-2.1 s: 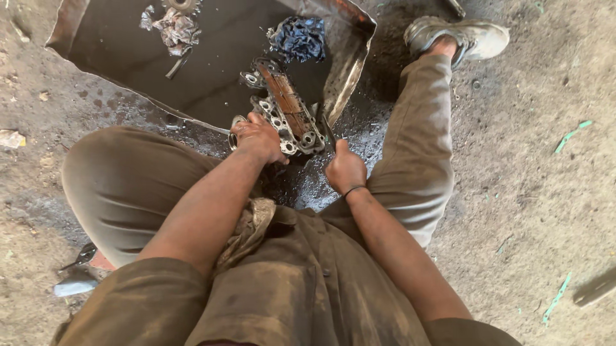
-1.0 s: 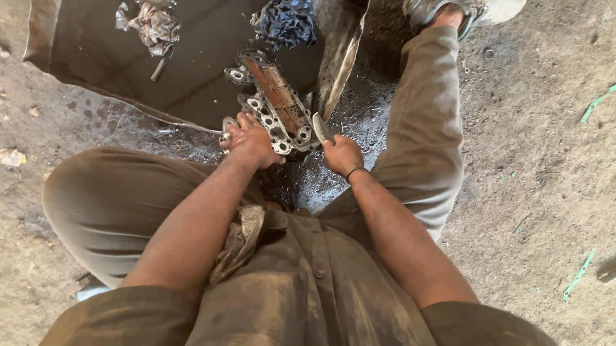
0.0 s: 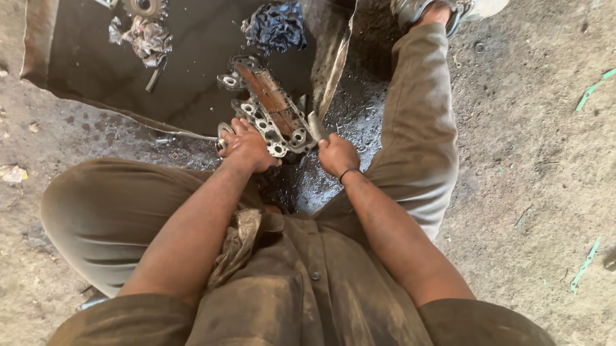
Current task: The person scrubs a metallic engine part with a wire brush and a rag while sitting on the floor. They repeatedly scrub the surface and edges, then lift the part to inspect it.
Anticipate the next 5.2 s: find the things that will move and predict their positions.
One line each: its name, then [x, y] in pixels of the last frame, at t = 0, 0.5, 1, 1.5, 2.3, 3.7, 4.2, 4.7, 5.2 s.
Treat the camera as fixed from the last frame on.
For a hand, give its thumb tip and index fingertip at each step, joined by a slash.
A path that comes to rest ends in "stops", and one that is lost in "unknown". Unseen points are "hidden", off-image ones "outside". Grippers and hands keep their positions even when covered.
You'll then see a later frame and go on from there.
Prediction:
metal engine part with copper-colored core: [268, 106] [267, 105] [265, 112] [261, 120] [107, 275] [248, 135] [265, 136] stops
scraping knife with steel blade: [319, 131] [315, 136] [312, 137] [333, 101] [146, 239] [302, 190] [314, 193] stops
left hand: [281, 163]/[241, 119] [281, 163]/[240, 119] [280, 165]/[240, 122] [283, 125]/[260, 87] outside [269, 163]/[278, 148] [281, 163]/[283, 145] [282, 156]/[279, 137] [280, 148]/[277, 140]
right hand: [324, 140]/[331, 145] [322, 145]/[328, 151] [319, 147]/[326, 148] [330, 118]/[329, 121] [181, 293]/[141, 207] [302, 196]/[309, 183] [314, 196]/[318, 187] [312, 194]/[317, 188] [317, 195]/[321, 187]

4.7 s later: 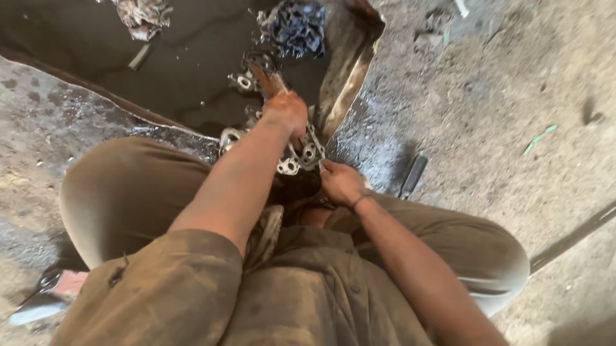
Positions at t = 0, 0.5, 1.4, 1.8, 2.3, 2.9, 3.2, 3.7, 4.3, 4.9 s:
left hand: [296, 129]/[292, 109] [296, 120]/[291, 112] stops

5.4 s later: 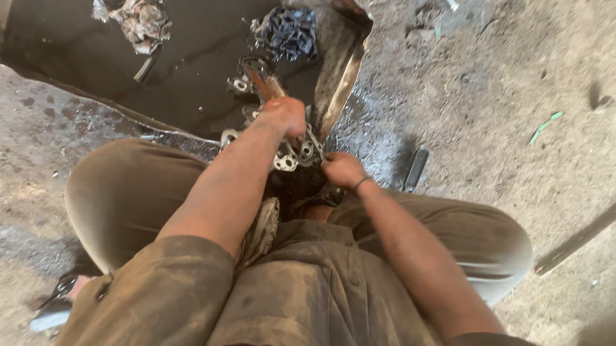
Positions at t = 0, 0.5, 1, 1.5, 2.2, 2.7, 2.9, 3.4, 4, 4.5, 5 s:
scraping knife with steel blade: [323, 159] [320, 167] [321, 149] [326, 151] [330, 149] [331, 147] [329, 155] hidden hidden hidden hidden
left hand: [293, 126]/[290, 122] [296, 125]/[293, 120] [295, 123]/[291, 119] [301, 147]/[296, 121] [301, 169]/[323, 139] [303, 169]/[324, 146] [302, 166]/[324, 149] [302, 162]/[325, 141] [300, 166]/[329, 143] [302, 165]/[325, 151] [301, 164]/[326, 145]
right hand: [323, 163]/[322, 159] [318, 171]/[320, 163] [322, 153]/[324, 149] [332, 159]/[334, 154] [331, 154]/[334, 156] [329, 153]/[332, 155] [327, 157]/[329, 158] [327, 149]/[331, 148] [328, 152]/[330, 153] [326, 154]/[328, 156] [326, 150]/[328, 150]

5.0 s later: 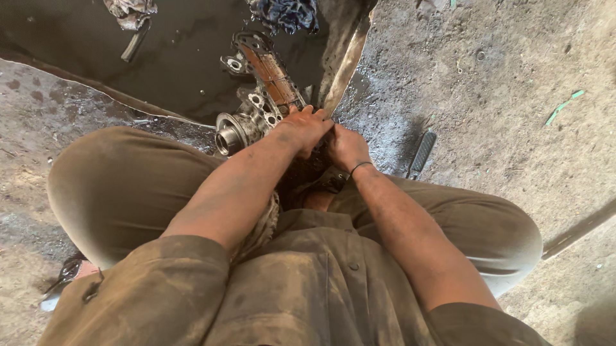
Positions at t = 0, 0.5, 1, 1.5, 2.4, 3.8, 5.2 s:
right hand: [327, 136]/[330, 135] [327, 132]/[330, 133] [324, 135]/[326, 136] [325, 137]/[328, 139] [329, 134]/[328, 133] [325, 139]/[326, 141] [315, 155]/[313, 146]

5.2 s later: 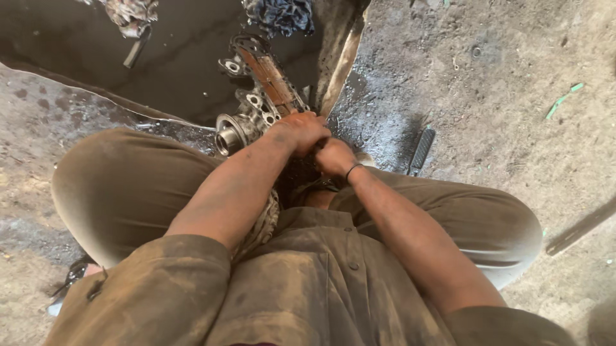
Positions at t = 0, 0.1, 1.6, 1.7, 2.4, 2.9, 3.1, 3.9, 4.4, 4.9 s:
left hand: [302, 148]/[323, 140] [301, 148]/[323, 137] [300, 149]/[319, 140] [301, 147]/[320, 140] [301, 149]/[318, 138] [300, 147]/[319, 139] [300, 147]/[320, 133] [301, 149]/[320, 135] [301, 148]/[317, 136] [286, 108]/[300, 95]
right hand: [316, 159]/[314, 151] [318, 152]/[318, 149] [317, 147]/[320, 150] [314, 148]/[315, 150] [314, 148]/[317, 151] [317, 148]/[319, 150] [321, 142]/[325, 144] [323, 146]/[330, 146] [339, 141]/[347, 141] [323, 144]/[329, 135]

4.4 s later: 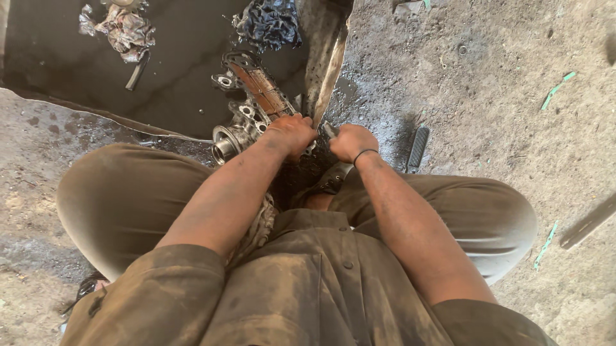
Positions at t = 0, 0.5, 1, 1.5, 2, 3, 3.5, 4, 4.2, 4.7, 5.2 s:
metal engine part with copper-colored core: [264, 106] [261, 107] [257, 107] [257, 108] [253, 106] [251, 105] [263, 111] [257, 110] [256, 109] [273, 63] [315, 46]
scraping knife with steel blade: [329, 132] [316, 138] [309, 137] [318, 118] [327, 98] [320, 114] [315, 127] [307, 129] hidden hidden hidden
left hand: [296, 152]/[311, 140] [278, 115]/[291, 101] [277, 121]/[277, 112] [278, 120]/[277, 114] [276, 121]/[279, 115] [276, 118]/[284, 108] [240, 79]/[216, 62] [226, 91]/[216, 90] [221, 79]/[218, 84] [223, 18]/[229, 33] [302, 31]/[274, 23]
right hand: [333, 143]/[342, 143] [317, 147]/[324, 138] [320, 141]/[318, 142] [321, 142]/[321, 134] [324, 110]/[325, 104] [320, 121]/[320, 110] [307, 135]/[324, 137] [300, 135]/[312, 149] [300, 130]/[306, 149] [324, 95]/[317, 113] [316, 105]/[309, 101]

